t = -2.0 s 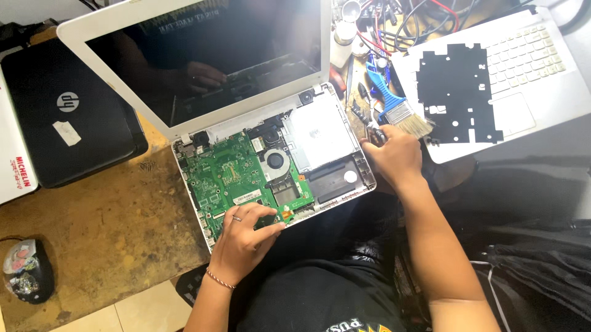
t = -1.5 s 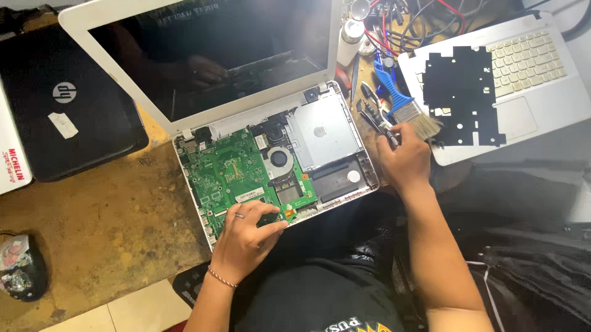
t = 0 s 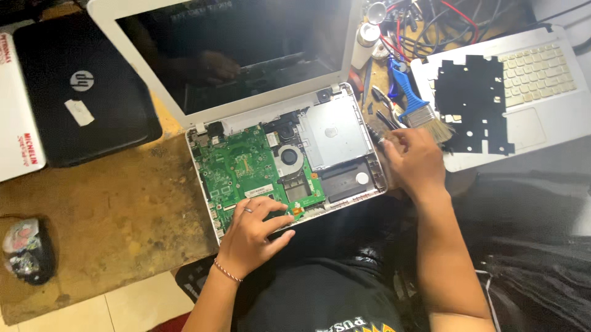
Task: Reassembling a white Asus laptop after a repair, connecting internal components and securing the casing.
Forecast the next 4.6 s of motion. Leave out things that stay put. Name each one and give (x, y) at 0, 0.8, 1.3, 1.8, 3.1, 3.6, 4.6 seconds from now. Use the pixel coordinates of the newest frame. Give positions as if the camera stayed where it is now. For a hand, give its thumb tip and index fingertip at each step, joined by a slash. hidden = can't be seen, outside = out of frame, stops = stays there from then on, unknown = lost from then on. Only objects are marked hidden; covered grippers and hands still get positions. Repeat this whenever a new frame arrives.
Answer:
black and silver screwdriver: (378, 142) (389, 150) stops
left hand: (292, 233)/(290, 222) (208, 145)/(206, 137) (202, 147)/(210, 145) (203, 149)/(209, 149) (212, 149)/(211, 146) (213, 149)/(213, 146) (212, 150)/(220, 149)
right hand: (388, 144)/(394, 136) (229, 143)/(218, 129) (223, 140)/(220, 136) (223, 138)/(223, 135) (219, 139)/(217, 136) (221, 141)/(220, 140) (360, 165)/(359, 152)

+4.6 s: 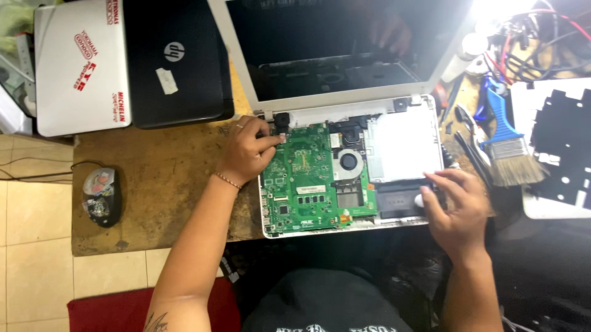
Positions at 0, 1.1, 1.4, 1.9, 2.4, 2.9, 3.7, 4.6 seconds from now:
black insulating sheet with cutouts: (563, 148) (590, 157) (589, 159) outside (317, 178) (299, 176) (298, 177) (300, 172)
left hand: (275, 139)/(283, 140) (478, 222)/(518, 193) (506, 220)/(548, 196) (493, 208)/(497, 164) (287, 182)/(280, 151) (280, 194)/(276, 167) (272, 193)/(271, 170) (311, 188)/(317, 170)
right hand: (426, 188)/(428, 174) outside outside outside (360, 220)/(361, 206) (323, 222)/(325, 201) (293, 243)/(284, 227) (294, 246)/(291, 229)

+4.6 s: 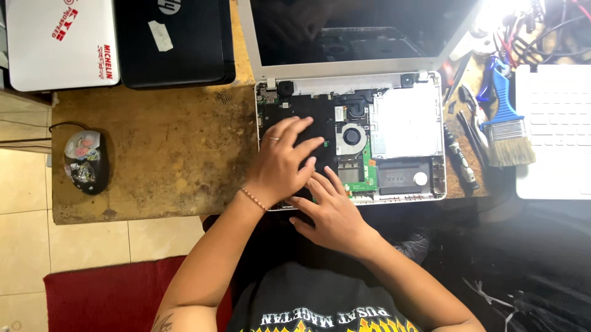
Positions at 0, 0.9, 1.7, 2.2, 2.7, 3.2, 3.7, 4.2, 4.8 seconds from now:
black insulating sheet with cutouts: (303, 143) (311, 146) (317, 146) stops
left hand: (313, 160)/(321, 142) (321, 148)/(324, 124) (321, 147)/(324, 121) stops
right hand: (293, 218)/(292, 200) (341, 127)/(341, 124) (345, 124)/(345, 123) (338, 126)/(340, 123) (339, 123)/(341, 122) (338, 122)/(341, 121) (336, 121)/(339, 120) (333, 126)/(334, 124) (335, 129)/(336, 121)

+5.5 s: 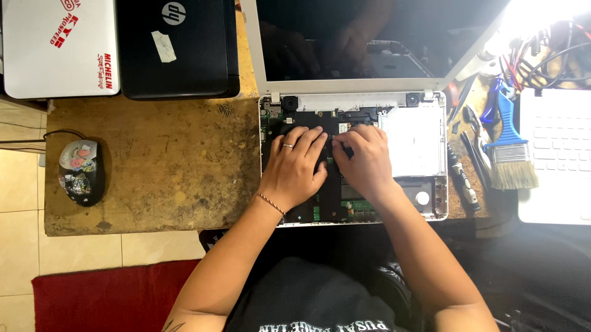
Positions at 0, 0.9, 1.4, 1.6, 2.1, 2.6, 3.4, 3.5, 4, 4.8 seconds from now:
metal tweezers: (472, 158) (472, 158) (465, 144) (500, 159) (379, 180) (344, 157) (337, 157) (337, 157) (334, 153) (383, 147)
right hand: (338, 143)/(337, 142) (354, 147)/(348, 142) (463, 144)/(469, 148) (516, 153)/(520, 153) (378, 195)/(378, 181) (352, 180)/(349, 159) (341, 178)/(343, 161) (341, 178)/(343, 163) (338, 180)/(340, 164) (381, 159)/(388, 149)

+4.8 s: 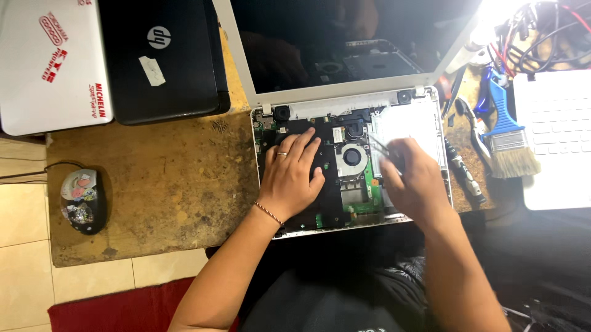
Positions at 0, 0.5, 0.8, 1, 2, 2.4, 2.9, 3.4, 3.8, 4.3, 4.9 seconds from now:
metal tweezers: (381, 148) (336, 115) (333, 117) (332, 119) (331, 114) (326, 118) (351, 123) (335, 137) (334, 135) stops
left hand: (318, 170)/(318, 141) (319, 178)/(321, 130) (324, 166)/(323, 132) (324, 166)/(324, 131) (324, 167)/(324, 127) (324, 167)/(324, 128) (326, 167)/(320, 126) (324, 166)/(323, 126) stops
right hand: (381, 159)/(387, 148) (339, 123)/(341, 113) (341, 122)/(339, 114) (339, 122)/(339, 115) (341, 120)/(339, 112) (338, 123)/(335, 115) (357, 137)/(353, 124) (343, 157)/(342, 136) (339, 157)/(339, 136) stops

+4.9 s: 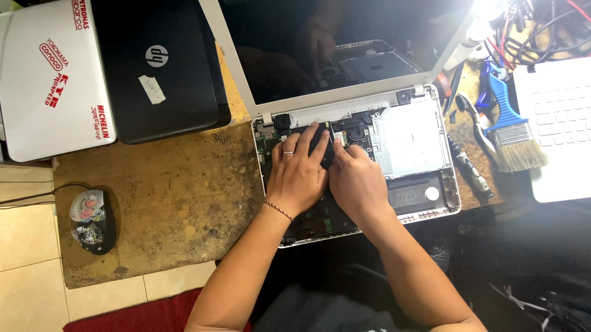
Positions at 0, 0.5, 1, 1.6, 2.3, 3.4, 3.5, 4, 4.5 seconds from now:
black insulating sheet with cutouts: (326, 166) (328, 166) (324, 182) (311, 174) stops
metal tweezers: (332, 140) (333, 139) (424, 134) (463, 133) (468, 149) stops
white keyboard top case: (559, 129) (559, 129) (559, 129) (559, 129) (559, 129) (559, 129) (559, 129) (559, 129) (577, 128)
left hand: (318, 170)/(327, 134) (319, 169)/(327, 134) (318, 171)/(324, 131) (266, 135)/(274, 116) (314, 202)/(291, 148) (310, 235)/(284, 152) (319, 237)/(297, 152) (511, 139)/(527, 105) (518, 96)/(535, 67)
right hand: (339, 162)/(336, 141) (340, 163)/(337, 141) (426, 155)/(429, 141) (465, 147)/(479, 141) (317, 204)/(306, 153) (320, 216)/(310, 150) (328, 218)/(322, 151) outside outside

